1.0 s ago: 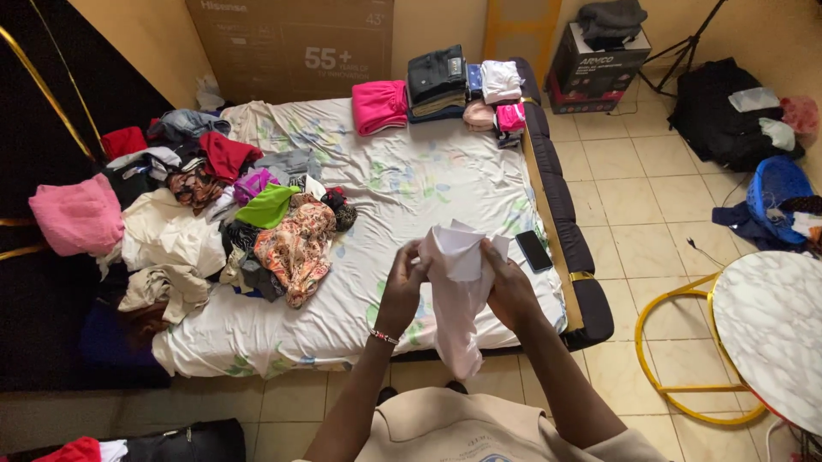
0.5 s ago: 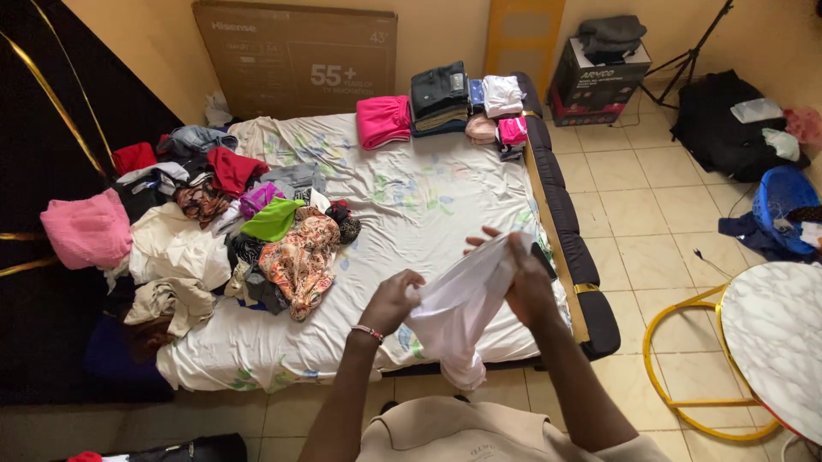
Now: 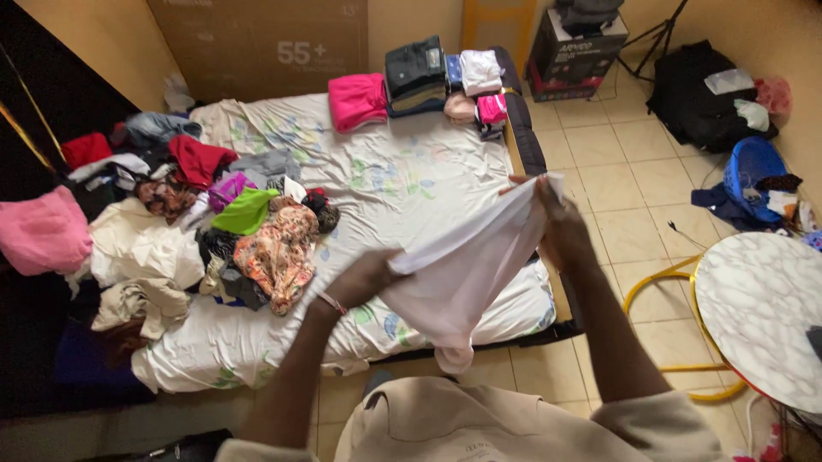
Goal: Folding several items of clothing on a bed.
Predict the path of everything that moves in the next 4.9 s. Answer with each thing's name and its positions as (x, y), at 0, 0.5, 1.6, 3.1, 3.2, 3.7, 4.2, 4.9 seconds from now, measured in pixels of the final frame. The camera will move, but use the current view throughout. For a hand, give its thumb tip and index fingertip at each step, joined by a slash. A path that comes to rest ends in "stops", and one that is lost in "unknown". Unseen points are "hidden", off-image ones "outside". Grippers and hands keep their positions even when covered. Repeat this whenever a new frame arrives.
white skirt: (465, 269) (409, 147) (395, 135) (327, 355) (331, 344) (275, 315) (296, 333) (359, 159)
left hand: (411, 272)/(412, 254) (334, 35)/(333, 36) (335, 181)/(337, 176) (330, 311)/(343, 291) (307, 294)/(321, 275) (56, 177)/(90, 174) (86, 187)/(109, 177) outside
right hand: (547, 178)/(514, 183) (511, 3)/(527, 50) (470, 148)/(466, 154) (372, 371)/(398, 347) (395, 352)/(404, 347) (453, 213)/(452, 206) (475, 176)/(458, 173) outside

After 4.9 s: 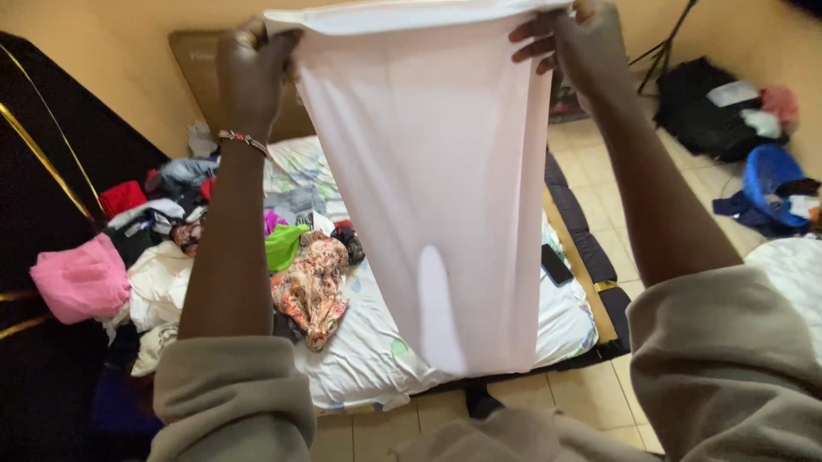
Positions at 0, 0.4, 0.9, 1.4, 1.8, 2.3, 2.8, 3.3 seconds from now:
white skirt: (437, 180) (424, 119) (409, 47) (435, 147) (435, 270) (430, 336) (426, 280) (438, 225)

